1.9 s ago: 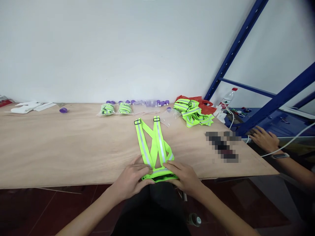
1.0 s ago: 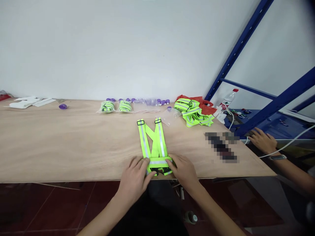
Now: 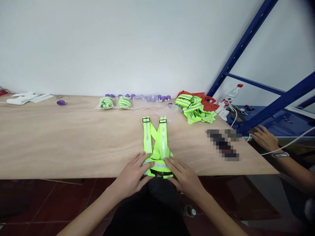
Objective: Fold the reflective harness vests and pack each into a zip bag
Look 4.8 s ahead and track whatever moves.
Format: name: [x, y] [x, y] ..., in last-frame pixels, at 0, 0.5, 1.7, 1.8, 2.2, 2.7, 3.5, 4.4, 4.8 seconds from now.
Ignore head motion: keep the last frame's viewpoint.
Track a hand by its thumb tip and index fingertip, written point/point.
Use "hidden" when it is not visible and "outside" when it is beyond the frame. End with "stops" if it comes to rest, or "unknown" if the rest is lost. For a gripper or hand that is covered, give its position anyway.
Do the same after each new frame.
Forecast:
neon green reflective harness vest: [157, 151] [158, 144] [156, 154] [157, 158] [159, 157] [156, 147] [157, 150] [162, 162] [162, 158]
left hand: [151, 175]/[155, 165] [157, 150]/[156, 154] [153, 178]/[156, 157] [153, 179]/[157, 163] [152, 172]/[156, 161] [151, 145]/[148, 149] [151, 148]/[148, 151] [152, 166]/[153, 164] [155, 151]/[153, 151]
right hand: [168, 173]/[162, 159] [168, 153]/[168, 157] [163, 176]/[162, 161] [167, 176]/[163, 165] [164, 176]/[164, 167] [159, 144]/[165, 144] [167, 154]/[161, 150] [170, 165]/[168, 160] [170, 151]/[171, 145]

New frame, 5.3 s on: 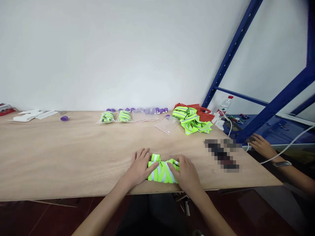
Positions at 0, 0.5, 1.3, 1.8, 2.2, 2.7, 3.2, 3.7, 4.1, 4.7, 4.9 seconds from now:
neon green reflective harness vest: [161, 170] [166, 172] [162, 173] [159, 174] [186, 173] [197, 180] [195, 185] [188, 174] [186, 170] [180, 163] [180, 157]
clear plastic zip bag: [166, 126] [166, 126] [166, 126] [166, 126] [166, 126] [167, 126] [170, 121] [180, 146] [174, 145] [160, 145] [160, 141]
left hand: [158, 163]/[155, 158] [159, 164]/[160, 167] [159, 162]/[160, 169] [157, 151]/[159, 158] [161, 132]/[163, 127] [159, 132]/[161, 127] [165, 128]/[165, 124] [175, 156]/[176, 158] [176, 157]/[174, 159] [174, 163]/[174, 167] [170, 163]/[167, 169]
right hand: [170, 162]/[175, 163] [169, 163]/[168, 159] [155, 183]/[156, 163] [158, 185]/[153, 165] [182, 182]/[183, 161] [193, 188]/[194, 167] [192, 194]/[192, 171] [185, 182]/[186, 163] [185, 177]/[184, 159] [177, 168]/[179, 152] [180, 163]/[182, 149]

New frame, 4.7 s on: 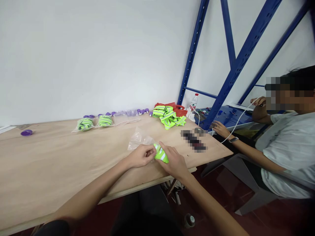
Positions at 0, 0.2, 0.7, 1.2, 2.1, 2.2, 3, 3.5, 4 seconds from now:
neon green reflective harness vest: [160, 153] [160, 148] [147, 155] [143, 153] [139, 146] [140, 145] [131, 146] [128, 143] [129, 141]
clear plastic zip bag: [141, 141] [140, 136] [129, 143] [130, 147] [134, 144] [136, 143] [132, 145] stops
left hand: [154, 153]/[154, 157] [149, 153]/[148, 159] [149, 149]/[146, 147] [143, 150]/[143, 145] [152, 154]/[146, 146] [151, 153]/[145, 144] [139, 142]/[136, 140] [140, 145]/[136, 142] [143, 145]/[141, 143]
right hand: [158, 158]/[158, 144] [160, 153]/[160, 140] [149, 160]/[152, 142] [149, 164]/[156, 143] [152, 157]/[157, 147] [154, 153]/[159, 146] [149, 155]/[146, 154] [141, 158]/[144, 145] [143, 151]/[143, 146]

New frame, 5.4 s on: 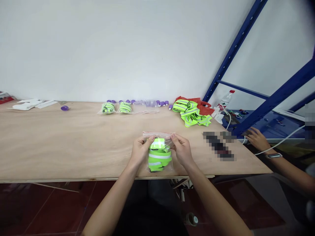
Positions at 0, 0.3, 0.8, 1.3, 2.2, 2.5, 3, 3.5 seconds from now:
neon green reflective harness vest: [159, 155] [157, 156] [158, 158] [161, 160] [163, 161] [164, 161] [162, 163] [172, 117]
clear plastic zip bag: [159, 152] [157, 153] [158, 156] [161, 158] [163, 158] [164, 159] [161, 159] [172, 116]
left hand: [156, 136]/[159, 136] [152, 135]/[156, 139] [152, 135]/[155, 140] [157, 137]/[158, 140] [156, 137]/[158, 140] [157, 137]/[158, 140] [159, 139]/[159, 143] [148, 137]/[146, 130]
right hand: [171, 135]/[165, 138] [170, 137]/[167, 138] [172, 139]/[171, 140] [170, 138]/[170, 141] [169, 139]/[168, 143] [168, 140]/[167, 143] [168, 142]/[167, 146] [176, 110]/[174, 111]

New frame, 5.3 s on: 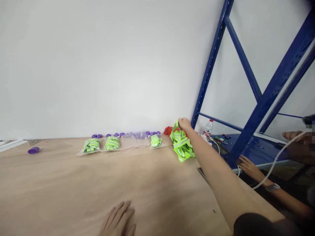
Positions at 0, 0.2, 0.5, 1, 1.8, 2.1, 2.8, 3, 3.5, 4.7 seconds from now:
neon green reflective harness vest: [180, 136] [182, 114] [188, 76] [160, 120] [146, 169] [150, 191] [145, 190] [142, 188] [150, 187] [154, 188]

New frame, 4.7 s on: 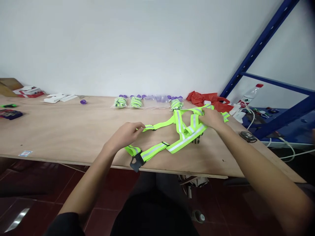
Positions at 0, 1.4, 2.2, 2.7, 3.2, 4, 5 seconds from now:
neon green reflective harness vest: [172, 134] [174, 144] [183, 144] [157, 135] [154, 128] [164, 127] [158, 131]
left hand: [144, 128]/[146, 130] [194, 137]/[195, 131] [164, 134]/[171, 125] [145, 122]/[149, 113] [137, 94]/[135, 95] unknown
right hand: [198, 117]/[199, 114] [182, 177]/[181, 178] [225, 140]/[222, 140] [222, 130]/[220, 124] [211, 140]/[212, 135] [168, 144]/[169, 141] [214, 145]/[212, 139]

